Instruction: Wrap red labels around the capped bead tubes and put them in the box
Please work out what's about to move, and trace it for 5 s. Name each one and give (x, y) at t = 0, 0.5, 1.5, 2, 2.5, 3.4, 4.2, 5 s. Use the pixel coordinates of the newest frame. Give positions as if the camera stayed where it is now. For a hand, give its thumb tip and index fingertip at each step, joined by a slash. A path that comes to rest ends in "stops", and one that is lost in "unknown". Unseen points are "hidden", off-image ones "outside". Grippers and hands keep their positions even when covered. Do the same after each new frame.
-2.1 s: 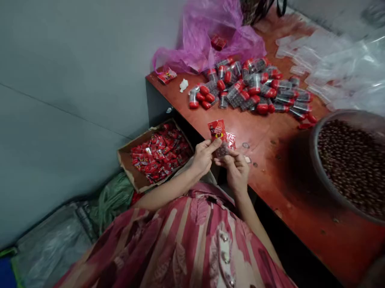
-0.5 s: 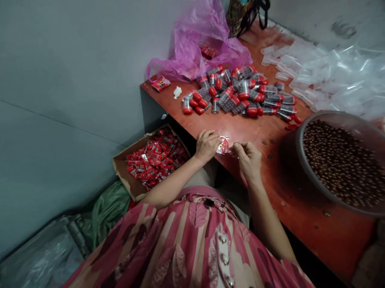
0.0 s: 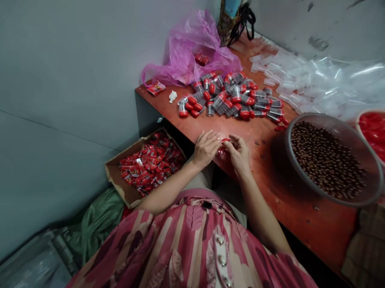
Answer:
red label sleeve: (224, 146) (216, 143) (191, 137) (198, 134) (214, 134) (214, 135) (211, 139) (193, 144)
red-capped bead tube: hidden hidden (227, 101) (210, 147) (216, 144) (216, 143) (212, 146) (195, 149)
left hand: (220, 144)/(223, 140) (216, 145)/(207, 154) (190, 131)/(190, 134) (199, 130)/(200, 134) (217, 138)/(217, 141) (220, 141)/(218, 145) (216, 145)/(214, 149) (193, 151)/(197, 153)
right hand: (226, 142)/(229, 136) (222, 135)/(222, 132) (225, 110)/(229, 105) (211, 156)/(216, 147) unknown

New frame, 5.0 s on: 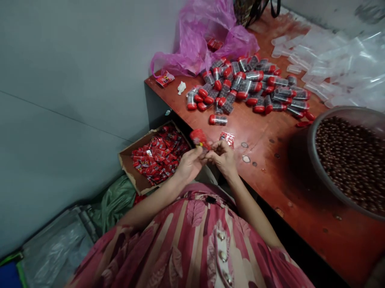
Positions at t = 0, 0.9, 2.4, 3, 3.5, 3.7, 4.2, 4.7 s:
red label sleeve: (227, 139) (230, 140) (210, 129) (225, 131) (219, 135) (207, 136) hidden hidden
red-capped bead tube: (218, 120) (218, 120) (221, 146) (227, 146) (221, 141) (210, 140) hidden hidden
left hand: (199, 146)/(204, 148) (228, 141)/(230, 138) (214, 131)/(214, 136) (229, 141)/(227, 149) (224, 143)/(223, 149) (209, 145)/(212, 148) (228, 143)/(229, 137) (228, 139)/(229, 132)
right hand: (208, 151)/(218, 149) (233, 140)/(240, 136) (221, 152)/(221, 152) (227, 152)/(225, 153) (226, 151)/(230, 147) (221, 148)/(225, 145) (243, 145)/(242, 146) (235, 134)/(238, 129)

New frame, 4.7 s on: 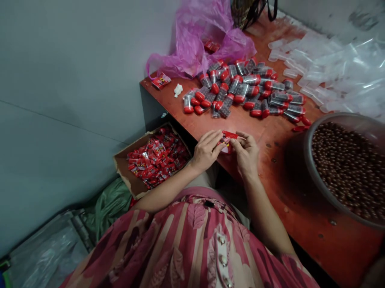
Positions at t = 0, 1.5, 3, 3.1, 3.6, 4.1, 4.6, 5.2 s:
red label sleeve: (228, 141) (207, 139) (217, 135) (216, 135) (211, 137) (208, 145) hidden hidden
red-capped bead tube: (226, 106) (217, 156) (220, 149) (219, 147) (214, 148) (209, 151) hidden hidden
left hand: (224, 144)/(226, 137) (212, 138)/(212, 142) (219, 143)/(222, 149) (221, 143)/(221, 147) (216, 142)/(216, 152) (211, 151)/(210, 160) (223, 151)/(223, 141) (224, 145)/(225, 139)
right hand: (232, 139)/(235, 133) (218, 161)/(217, 162) (222, 156)/(220, 160) (220, 158)/(219, 160) (217, 156)/(216, 161) (210, 155)/(217, 147) (241, 151)/(239, 151) (230, 141)/(233, 136)

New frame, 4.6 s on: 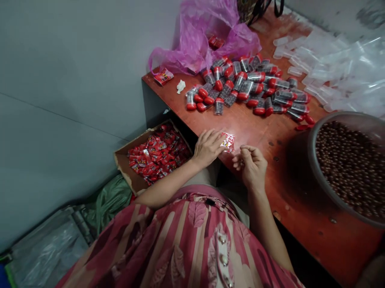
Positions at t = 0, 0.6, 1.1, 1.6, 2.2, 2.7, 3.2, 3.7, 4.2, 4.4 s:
red label sleeve: (227, 142) (232, 139) (202, 133) (196, 131) (213, 131) (219, 131) (226, 130) (224, 135) (227, 132) (226, 135)
red-capped bead tube: (219, 106) (219, 106) (213, 111) (218, 136) (226, 148) (230, 147) stops
left hand: (225, 149)/(226, 139) (227, 142)/(228, 136) (205, 134)/(204, 140) (199, 128)/(197, 135) (218, 130)/(215, 137) (222, 134)/(219, 140) (230, 139)/(226, 145) (232, 142)/(231, 146) (231, 141)/(230, 148) (232, 143)/(229, 150)
right hand: (244, 149)/(242, 149) (233, 139)/(237, 134) (214, 107)/(223, 107) (228, 135)/(225, 140) (231, 155)/(230, 152) (234, 155)/(232, 151) (234, 153)/(232, 149) (232, 157)/(231, 152) (235, 153)/(233, 150) (234, 154)/(233, 151)

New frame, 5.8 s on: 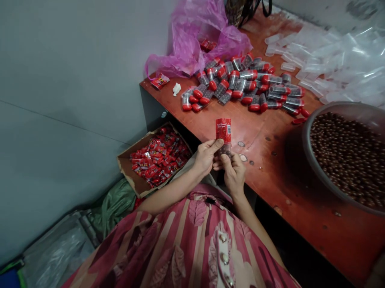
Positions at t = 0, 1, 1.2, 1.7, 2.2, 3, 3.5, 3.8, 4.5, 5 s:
red label sleeve: (223, 131) (224, 133) (224, 133) (226, 129) (216, 134) (216, 139) hidden hidden hidden hidden
red label sleeve: (225, 139) (225, 139) (225, 139) (225, 139) (225, 139) (225, 139) (225, 139) (224, 139) (222, 139) (217, 133)
left hand: (223, 140)/(221, 149) (216, 143)/(219, 145) (216, 143)/(218, 146) (220, 153)/(222, 156) (222, 138)/(219, 145) (222, 148)/(219, 153) (212, 146)/(212, 138) (224, 140)/(226, 135) (183, 98)/(179, 87) (182, 104)/(180, 103)
right hand: (224, 155)/(223, 151) (225, 155)/(224, 154) (225, 155)/(224, 153) (228, 152)/(226, 150) (222, 155)/(220, 154) (221, 151)/(225, 151) (234, 147)/(236, 146) (239, 148)/(238, 149) (227, 136)/(231, 129) (219, 127)/(223, 123)

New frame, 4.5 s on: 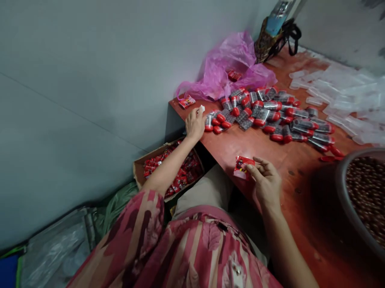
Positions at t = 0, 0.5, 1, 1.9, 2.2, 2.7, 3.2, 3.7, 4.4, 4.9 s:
red label sleeve: (243, 166) (239, 160) (237, 164) (219, 155) (212, 148) (222, 156) (219, 165) (221, 165) (223, 167) (223, 161)
red-capped bead tube: hidden hidden hidden hidden (232, 120) (244, 151) (235, 161) (241, 160) (254, 164) (244, 184)
left hand: (207, 120)/(205, 110) (207, 127)/(205, 125) (215, 169)/(213, 179) (220, 154)/(219, 160) (213, 147)/(213, 152) (217, 155)/(219, 162) (219, 167)/(214, 176) (206, 180)/(204, 179) (224, 165)/(222, 169) (226, 156)/(223, 160)
right hand: (249, 165)/(254, 158) (242, 155)/(245, 150) (242, 159)/(245, 155) (236, 124)/(231, 121) (230, 124)/(227, 120) (227, 155)/(234, 156) (221, 163)/(230, 160) (226, 161)/(234, 161) (239, 163)/(239, 166) (234, 186)/(235, 182)

